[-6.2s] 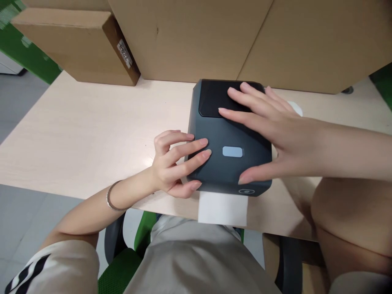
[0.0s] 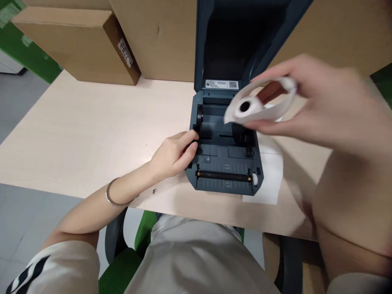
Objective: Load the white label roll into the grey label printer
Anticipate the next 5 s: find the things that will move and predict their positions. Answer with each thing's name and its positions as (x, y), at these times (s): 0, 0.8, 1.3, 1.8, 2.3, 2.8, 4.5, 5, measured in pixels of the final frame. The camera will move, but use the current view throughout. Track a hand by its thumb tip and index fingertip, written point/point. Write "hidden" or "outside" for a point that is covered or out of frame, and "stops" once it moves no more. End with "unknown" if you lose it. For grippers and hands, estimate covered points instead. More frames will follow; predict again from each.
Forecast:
grey label printer lid: (242, 37) (242, 37) (242, 37) (242, 37) (242, 37) (242, 37) hidden (273, 99)
small white label roll: (257, 106) (219, 133) (216, 130) (219, 133) stops
left hand: (198, 142)/(199, 146) (198, 145)/(202, 143) (199, 144)/(203, 143) (198, 146)/(208, 136) (218, 202)/(229, 188) (221, 193)/(228, 187) (216, 207)/(214, 208) (209, 209)/(225, 224)
right hand: (250, 120)/(254, 87) (240, 163)/(213, 114) (254, 181)/(244, 193) (250, 207)/(224, 198) (259, 185)/(260, 179) (229, 121)/(261, 118) unknown

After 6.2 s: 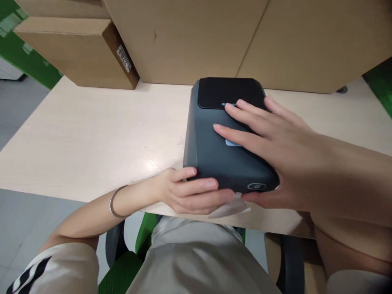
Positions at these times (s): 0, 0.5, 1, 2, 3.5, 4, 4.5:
grey label printer lid: (230, 131) (241, 85) (253, 30) (236, 41) stops
small white label roll: (216, 134) (216, 134) (216, 134) (223, 136) (292, 147) stops

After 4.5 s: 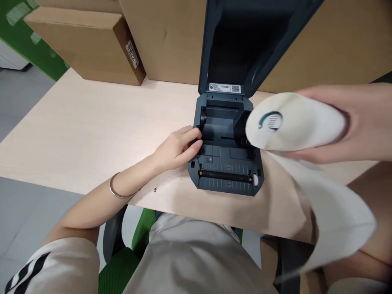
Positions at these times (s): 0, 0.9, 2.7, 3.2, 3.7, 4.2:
grey label printer lid: (248, 41) (248, 41) (248, 41) (258, 42) (240, 132) (234, 136)
left hand: (202, 142)/(198, 146) (203, 142)/(200, 146) (213, 211)/(210, 201) (207, 226)/(203, 210) (184, 209)/(199, 171) (197, 196)/(221, 173)

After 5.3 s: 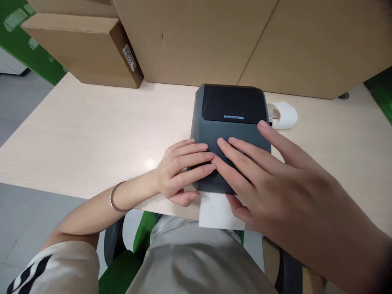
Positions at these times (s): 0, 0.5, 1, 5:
grey label printer lid: (232, 135) (248, 83) (268, 18) (252, 22)
small white label roll: (282, 118) (282, 118) (282, 118) (240, 115)
left hand: (196, 199)/(214, 175) (198, 171)/(203, 163) (201, 147)/(207, 141) (200, 147)/(197, 149)

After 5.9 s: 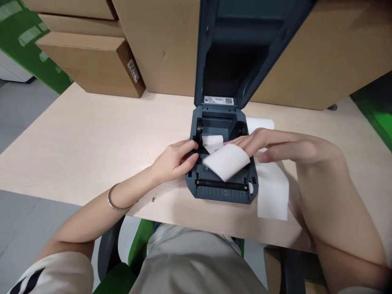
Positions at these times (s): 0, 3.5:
grey label printer lid: (243, 49) (229, 148)
left hand: (199, 154)/(196, 156) (223, 222)/(226, 219)

